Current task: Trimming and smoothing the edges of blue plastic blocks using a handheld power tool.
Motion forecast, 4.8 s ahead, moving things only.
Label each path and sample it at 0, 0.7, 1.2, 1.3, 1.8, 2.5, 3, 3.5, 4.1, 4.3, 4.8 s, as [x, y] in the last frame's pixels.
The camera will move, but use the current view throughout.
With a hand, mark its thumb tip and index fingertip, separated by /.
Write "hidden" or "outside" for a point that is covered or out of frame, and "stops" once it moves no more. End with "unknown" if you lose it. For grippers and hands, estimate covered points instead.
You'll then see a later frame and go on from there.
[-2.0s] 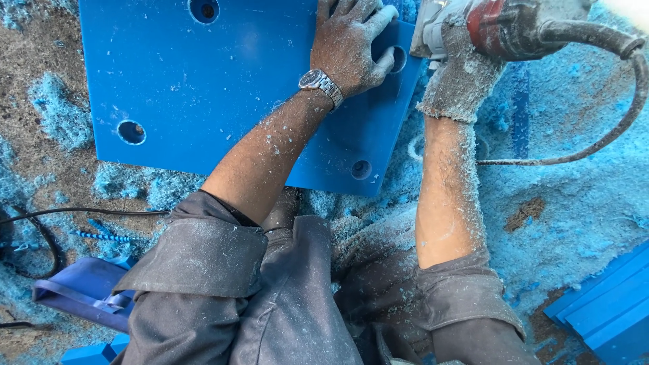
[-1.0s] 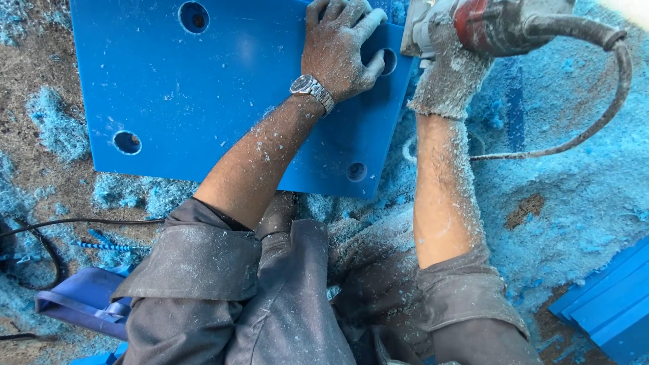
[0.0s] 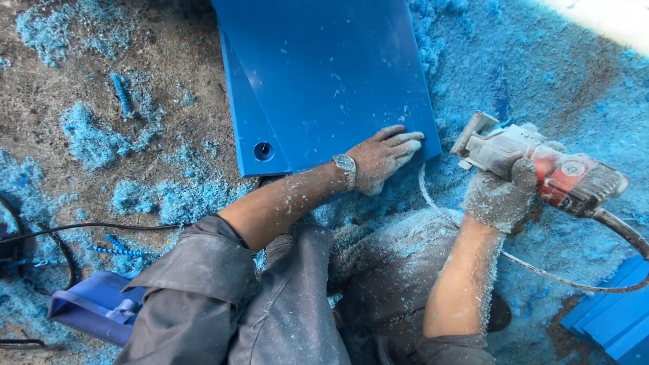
red and grey corded trim router: [537, 169] [418, 189] [402, 184] [402, 184] [402, 185] [409, 184] [408, 186] [411, 182] [412, 177] [412, 175] [414, 167]
large blue plastic plate with holes: [330, 71] [296, 93] [305, 92] [306, 92] [301, 89] [300, 90] stops
left hand: [372, 187]/[414, 147] [343, 174]/[349, 142] [360, 191]/[360, 141] [361, 190]/[361, 142] [360, 186]/[363, 139] [364, 186]/[367, 141] [363, 187]/[349, 139] [365, 187]/[351, 141] [362, 181]/[351, 141] [365, 180]/[352, 142] [362, 174]/[354, 140]
right hand: [521, 168]/[549, 142] [378, 193]/[401, 175] [373, 196]/[394, 178] [374, 198]/[395, 179] [402, 238]/[423, 219] [373, 191]/[393, 169] [371, 191]/[397, 167] [373, 187]/[399, 165] [372, 183]/[398, 160] [372, 181]/[397, 160] [372, 176]/[397, 154]

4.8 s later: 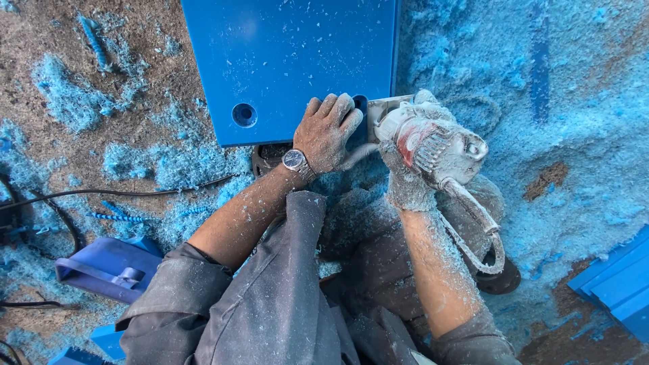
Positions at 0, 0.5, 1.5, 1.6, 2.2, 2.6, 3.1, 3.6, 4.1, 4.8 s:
red and grey corded trim router: [429, 140] [431, 134] [433, 120] [433, 118] [435, 106] [435, 98] [436, 89] [437, 77] [438, 69] [440, 56]
left hand: [369, 152]/[359, 112] [370, 145]/[359, 116] [373, 145]/[358, 114] [373, 145]/[358, 114] [373, 144]/[359, 111] [373, 142]/[359, 109] [371, 140]/[358, 108] stops
right hand: [381, 151]/[410, 125] [382, 146]/[401, 123] [386, 127]/[397, 106] [386, 122]/[402, 100] [393, 122]/[388, 103] [383, 109]/[404, 87] [383, 99]/[414, 77] [387, 89]/[415, 69] [388, 82]/[420, 61] [388, 71]/[422, 47]

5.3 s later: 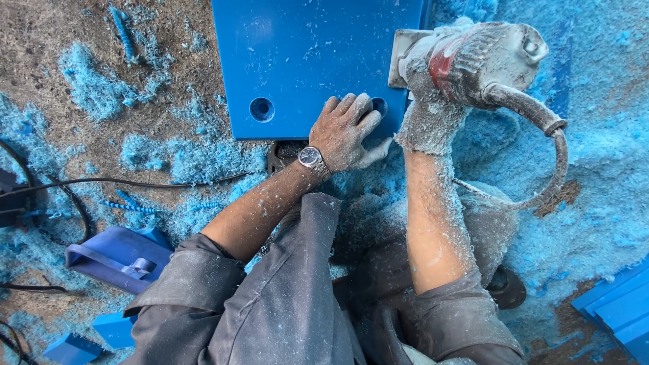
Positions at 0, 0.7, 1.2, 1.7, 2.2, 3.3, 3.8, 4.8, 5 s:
red and grey corded trim router: [467, 63] [471, 50] [454, 124] [446, 136] [445, 128] [453, 102] [461, 89] [471, 63] [473, 59]
large blue plastic plate with holes: [317, 58] [318, 58] [322, 75] [321, 73] [319, 70] [318, 68] stops
left hand: [387, 148]/[376, 117] [387, 148]/[376, 118] [377, 185]/[375, 163] [376, 42]/outside [378, 43]/outside [383, 39]/outside [383, 37]/outside [385, 34]/outside [384, 35]/outside
right hand: [411, 74]/[446, 56] [415, 63]/[452, 45] [411, 133]/[422, 110] [397, 140]/[423, 118] [396, 133]/[421, 111] [418, 137]/[443, 119] [406, 97]/[439, 74] [413, 72]/[454, 49] [415, 67]/[454, 44]

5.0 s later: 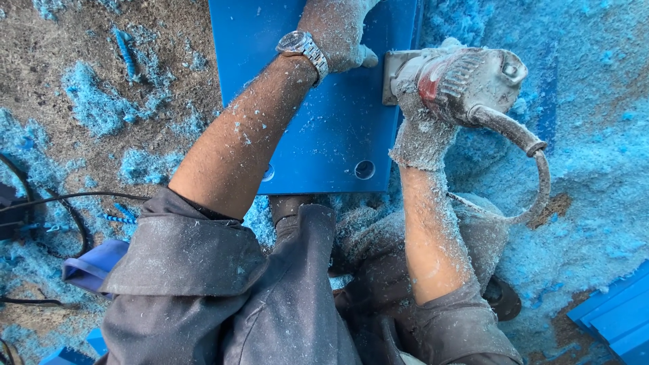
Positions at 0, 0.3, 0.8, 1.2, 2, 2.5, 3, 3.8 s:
red and grey corded trim router: [454, 84] [456, 77] [462, 64] [464, 55] [472, 34] [474, 28] [475, 17] [477, 8]
right hand: [401, 91]/[437, 71] [403, 86]/[447, 65] [409, 76]/[449, 55] [413, 68]/[446, 49] [417, 51]/[458, 32] [419, 44]/[461, 24] [420, 37]/[461, 18] [424, 16]/outside

